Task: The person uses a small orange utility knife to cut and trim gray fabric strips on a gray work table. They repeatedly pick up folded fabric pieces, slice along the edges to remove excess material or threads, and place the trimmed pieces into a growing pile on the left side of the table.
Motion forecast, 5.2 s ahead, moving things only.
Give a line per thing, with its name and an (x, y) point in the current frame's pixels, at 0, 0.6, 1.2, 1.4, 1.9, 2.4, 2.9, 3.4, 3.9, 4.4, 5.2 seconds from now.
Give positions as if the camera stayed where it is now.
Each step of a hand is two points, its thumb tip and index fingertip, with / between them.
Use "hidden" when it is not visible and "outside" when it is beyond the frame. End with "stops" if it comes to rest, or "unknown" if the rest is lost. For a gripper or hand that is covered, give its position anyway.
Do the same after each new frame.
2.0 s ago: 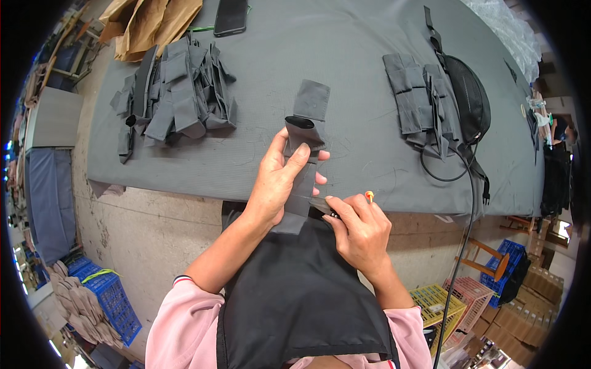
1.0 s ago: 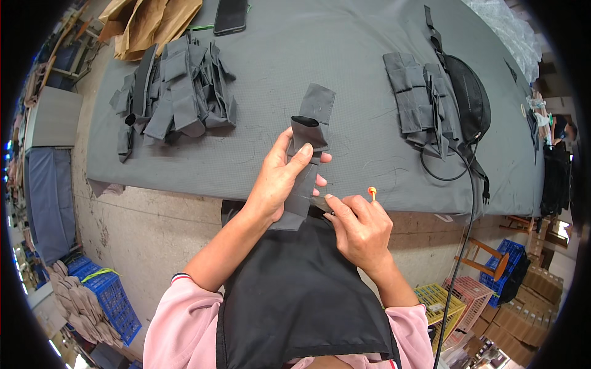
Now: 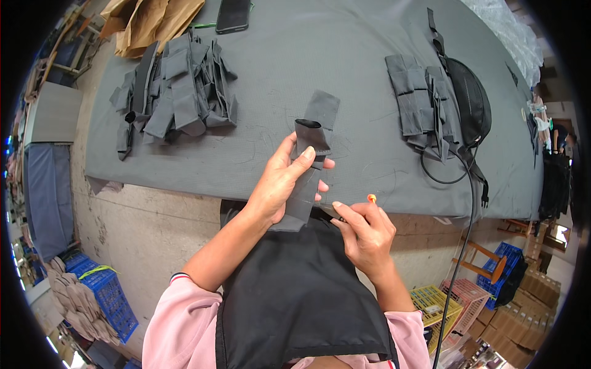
small thread snips with orange handle: (336, 215) (316, 213) (340, 207) (343, 193) (356, 167) (340, 185) (341, 214) (342, 212) (330, 208) (341, 201) (341, 217)
gray fabric strip with loops: (309, 160) (309, 159) (305, 182) (313, 192) (314, 203) (300, 207) (301, 206) (302, 207) (304, 209) (300, 207) (307, 179)
left hand: (311, 147)/(312, 139) (308, 148)/(313, 138) (306, 187)/(297, 153) (310, 213)/(301, 162) (315, 213)/(297, 187) (307, 210)/(293, 198) (309, 209)/(297, 198) (312, 214)/(294, 203) (315, 227)/(290, 205) (311, 199)/(286, 200) (273, 149)/(289, 150)
right hand: (337, 219)/(339, 205) (316, 218)/(321, 208) (330, 207)/(335, 185) (334, 187)/(334, 175) (338, 161)/(339, 166) (330, 188)/(335, 175) (333, 215)/(339, 200) (336, 216)/(342, 202) (328, 213)/(329, 199) (334, 200)/(338, 187) (329, 216)/(335, 205)

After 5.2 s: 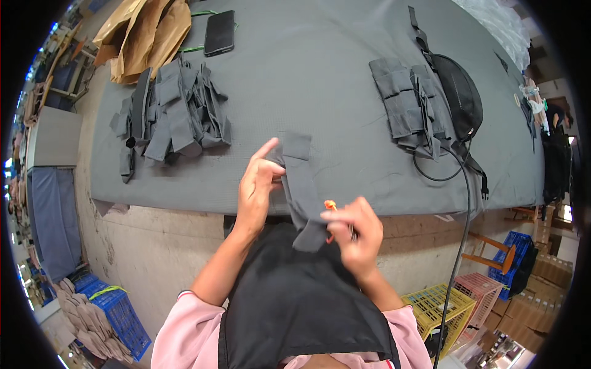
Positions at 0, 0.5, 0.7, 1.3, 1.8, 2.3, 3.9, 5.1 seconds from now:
small thread snips with orange handle: (334, 224) (338, 198) (337, 212) (336, 208) (339, 221) (334, 181) (324, 229) (336, 232)
gray fabric strip with loops: (299, 190) (300, 189) (302, 192) (306, 197) (306, 198) (307, 210) (306, 210) (309, 215)
left hand: (265, 165)/(282, 164) (307, 200)/(290, 203) (303, 198)/(291, 204) (310, 205)/(300, 208) (306, 203)/(304, 205) (306, 194)/(306, 207) (305, 192)/(298, 208) (311, 198)/(314, 199)
right hand: (324, 224)/(327, 213) (326, 201)/(334, 187) (329, 212)/(338, 197) (329, 209)/(336, 197) (326, 221)/(328, 199) (322, 181)/(323, 179) (327, 234)/(328, 222) (331, 238)/(336, 229)

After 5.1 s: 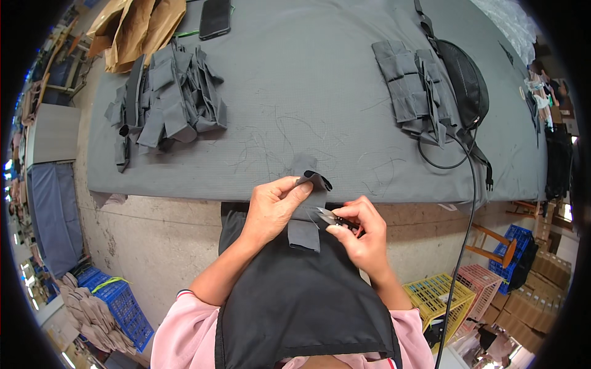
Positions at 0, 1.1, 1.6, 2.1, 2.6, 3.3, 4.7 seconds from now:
small thread snips with orange handle: (336, 220) (336, 219) (390, 167) (418, 110) (385, 150) (351, 166) (348, 178)
gray fabric strip with loops: (307, 202) (308, 198) (153, 110) hidden hidden hidden hidden
gray fabric strip with black backing: hidden hidden hidden (404, 109) (385, 113) (327, 166) (305, 191)
bunch of folded gray fabric strips: (404, 88) (404, 88) (404, 88) (399, 87) (370, 81) stops
left hand: (309, 184)/(312, 185) (308, 177)/(313, 180) (141, 111)/(156, 110) (139, 109)/(136, 97) (370, 142)/(361, 125) (343, 185)/(320, 126) (296, 145)/(296, 173)
right hand: (330, 227)/(336, 216) (325, 223)/(336, 207) (376, 157)/(367, 157) (402, 108)/(418, 104) (371, 138)/(391, 115) (334, 173)/(336, 157) (335, 187)/(344, 158)

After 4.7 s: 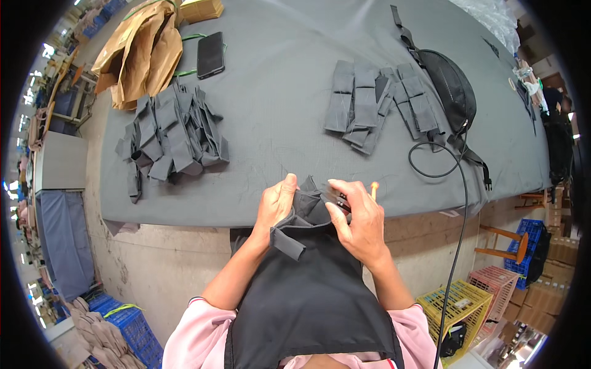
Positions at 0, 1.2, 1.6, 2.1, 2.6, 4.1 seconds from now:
small thread snips with orange handle: (339, 199) (309, 225) (304, 223) (301, 227) (325, 229) (318, 221)
gray fabric strip with black backing: (303, 214) (290, 238) (284, 242) (284, 242) (291, 239) (302, 177)
left hand: (292, 173)/(295, 198) (298, 192)/(299, 218) (297, 195)/(295, 225) (295, 193)/(296, 223) (298, 194)/(297, 217) (300, 214)/(280, 183)
right hand: (329, 208)/(334, 181) (328, 226)/(319, 220) (319, 233)/(316, 229) (317, 231)/(313, 226) (316, 230)/(317, 216) (322, 227)/(321, 210)

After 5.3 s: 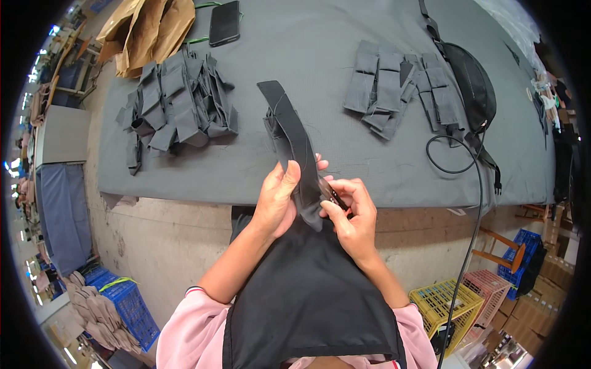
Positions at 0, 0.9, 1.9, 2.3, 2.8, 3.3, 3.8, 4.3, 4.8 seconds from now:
small thread snips with orange handle: (334, 196) (322, 210) (326, 197) (353, 190) (346, 190) (346, 194) (347, 195) (343, 194) (339, 196)
gray fabric strip with black backing: (295, 152) hidden (295, 148) (300, 152) (305, 154) (303, 154) (306, 155) (306, 156) (307, 162)
right hand: (322, 203)/(328, 185) (322, 215)/(324, 202) (328, 202)/(330, 191) (343, 193)/(348, 177) (339, 196)/(342, 178) (338, 201)/(341, 184) (339, 202)/(343, 184) (333, 202)/(336, 184) (342, 201)/(345, 190)

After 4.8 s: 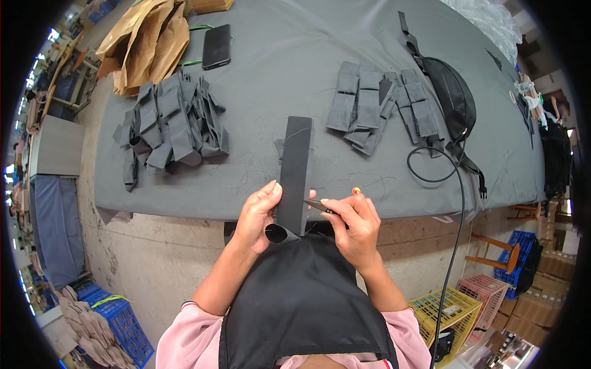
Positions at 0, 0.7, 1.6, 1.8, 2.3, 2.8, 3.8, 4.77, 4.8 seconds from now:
small thread snips with orange handle: (324, 208) (333, 200) (298, 222) (298, 224) (318, 222) (312, 222) (331, 207) (328, 205) (327, 204)
gray fabric strip with black backing: (294, 178) (295, 182) (299, 190) (299, 192) (292, 195) (290, 198) (295, 203) (293, 208) (293, 208)
left hand: (279, 184)/(296, 187) (280, 186)/(296, 177) (294, 196)/(320, 188) (294, 198)/(319, 191) (290, 200)/(309, 199) (273, 181)/(298, 170) (300, 199)/(287, 179) (302, 206)/(293, 178) (302, 206)/(294, 178)
right hand: (327, 214)/(329, 203) (323, 205)/(329, 191) (298, 224)/(298, 211) (298, 225)/(298, 213) (291, 228)/(306, 195) (298, 230)/(296, 212) (329, 211)/(333, 195) (326, 209)/(327, 193) (325, 208)/(325, 192)

